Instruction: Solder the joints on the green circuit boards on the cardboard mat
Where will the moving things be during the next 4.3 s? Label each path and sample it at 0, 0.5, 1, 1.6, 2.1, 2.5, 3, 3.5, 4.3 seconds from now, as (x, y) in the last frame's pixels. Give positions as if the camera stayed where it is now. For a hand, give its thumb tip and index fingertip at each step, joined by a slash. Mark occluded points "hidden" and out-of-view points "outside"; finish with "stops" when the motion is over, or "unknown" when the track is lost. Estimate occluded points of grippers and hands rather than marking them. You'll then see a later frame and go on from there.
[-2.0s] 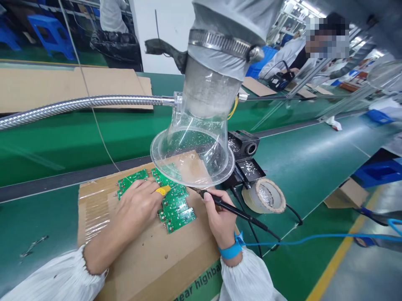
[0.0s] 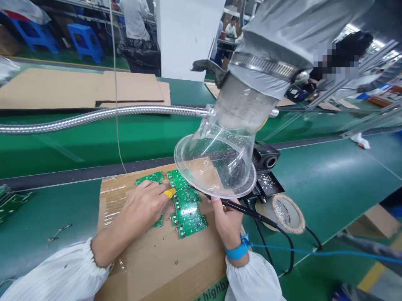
thin silver solder wire: (117, 138) (118, 139) (116, 140) (103, 137) (103, 133) (103, 132) (107, 134) (99, 136) (120, 128)
left hand: (166, 193)/(161, 206) (166, 193)/(161, 208) (165, 193)/(162, 207) (169, 192)/(159, 199) (161, 185)/(156, 198) (165, 185)/(162, 193) (165, 185)/(161, 196) (166, 183)/(152, 194) (173, 187)/(169, 195)
right hand: (212, 194)/(212, 193) (209, 194)/(207, 192) (208, 195)/(205, 193) (209, 194)/(206, 194) (208, 187)/(207, 183) (204, 189)/(202, 184) (203, 190)/(202, 185) (204, 189)/(201, 184) (219, 195)/(216, 191)

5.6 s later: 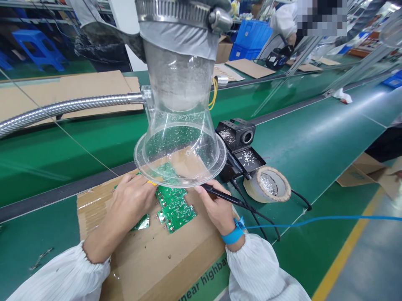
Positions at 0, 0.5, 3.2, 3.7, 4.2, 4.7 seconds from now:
black soldering iron: (215, 191) (215, 190) (327, 210) (237, 206) (213, 172) (201, 172)
thin silver solder wire: (74, 140) (77, 140) hidden hidden hidden (62, 145)
right hand: (198, 186)/(197, 182) (197, 185)/(196, 180) (331, 199)/(306, 202) (230, 207)/(221, 195) (198, 165)/(199, 165) (193, 168)/(195, 167)

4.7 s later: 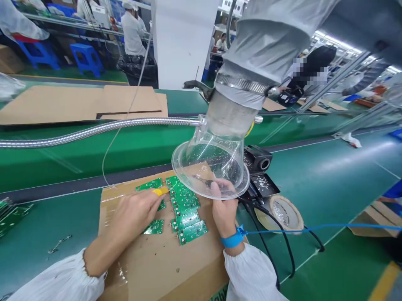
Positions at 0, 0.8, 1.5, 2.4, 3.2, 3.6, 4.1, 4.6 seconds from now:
black soldering iron: (220, 187) (218, 191) (218, 191) (219, 189) (218, 187) (218, 187) (222, 182) (209, 185)
thin silver solder wire: (112, 142) (104, 146) (105, 147) (109, 145) (113, 146) (113, 147) (93, 150) (98, 146)
left hand: (163, 196)/(152, 207) (162, 190)/(156, 201) (164, 187)/(158, 200) (168, 185)/(161, 194) (169, 184)/(165, 193) (171, 182)/(166, 190) (163, 181)/(150, 186) (156, 185)/(147, 194)
right hand: (214, 182)/(213, 182) (208, 184)/(208, 185) (208, 185)/(207, 186) (210, 184)/(210, 183) (208, 184)/(209, 183) (207, 184)/(207, 181) (215, 180)/(217, 178) (199, 182)/(200, 181)

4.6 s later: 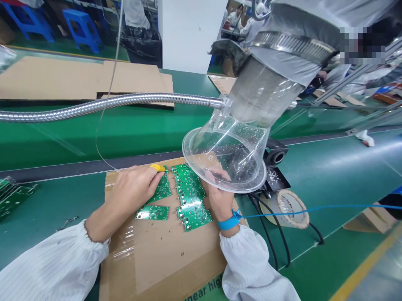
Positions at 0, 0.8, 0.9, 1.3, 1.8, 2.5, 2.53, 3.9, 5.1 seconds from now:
black soldering iron: (217, 176) (217, 177) (217, 177) (218, 176) (229, 174) (236, 212) (237, 212) (210, 232) (210, 235)
thin silver solder wire: (99, 127) (102, 128) (102, 128) (90, 126) (71, 157) (145, 140) (151, 139) (129, 141) (127, 143)
left hand: (161, 172)/(151, 181) (163, 173)/(154, 180) (164, 172)/(154, 181) (153, 174)/(141, 184) (138, 225)/(124, 239) (142, 251)/(130, 267) (145, 246)/(134, 261) (145, 220)/(133, 236) (147, 218)/(136, 233)
right hand: (207, 172)/(207, 171) (205, 173)/(205, 171) (205, 172)/(205, 171) (209, 172)/(209, 170) (223, 172)/(221, 170) (232, 206)/(229, 199) (231, 207)/(229, 199) (195, 224)/(195, 217) (195, 225)/(194, 219)

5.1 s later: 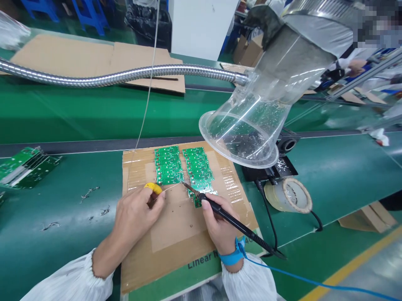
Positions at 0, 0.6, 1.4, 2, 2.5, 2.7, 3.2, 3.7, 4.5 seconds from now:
black soldering iron: (219, 209) (218, 203) (218, 202) (266, 201) (332, 224) (288, 216) (208, 190) stops
thin silver solder wire: (143, 122) (151, 122) (153, 121) (149, 117) (146, 114) (139, 119) (148, 119) (152, 119) (149, 118)
left hand: (160, 193)/(151, 204) (164, 187)/(154, 199) (167, 184)/(157, 197) unknown
right hand: (204, 201)/(204, 196) (205, 197)/(205, 190) (204, 196)/(205, 188) (269, 195)/(259, 191) (336, 221)/(322, 221) (287, 210)/(281, 202) (195, 183)/(195, 182) stops

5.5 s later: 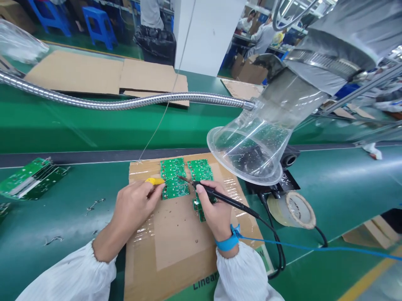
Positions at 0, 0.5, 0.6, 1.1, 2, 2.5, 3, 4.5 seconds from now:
black soldering iron: (214, 193) (212, 193) (211, 192) (212, 192) (211, 191) (275, 210) (341, 250) (222, 206)
thin silver solder wire: (156, 130) (155, 132) (153, 133) (154, 131) (151, 129) (152, 133) (152, 138) (168, 132)
right hand: (199, 185)/(200, 182) (198, 185)/(198, 183) (199, 185)/(199, 183) (197, 185)/(197, 183) (198, 184)/(197, 182) (282, 206)/(268, 200) (349, 246)/(323, 238) (208, 196)/(207, 194)

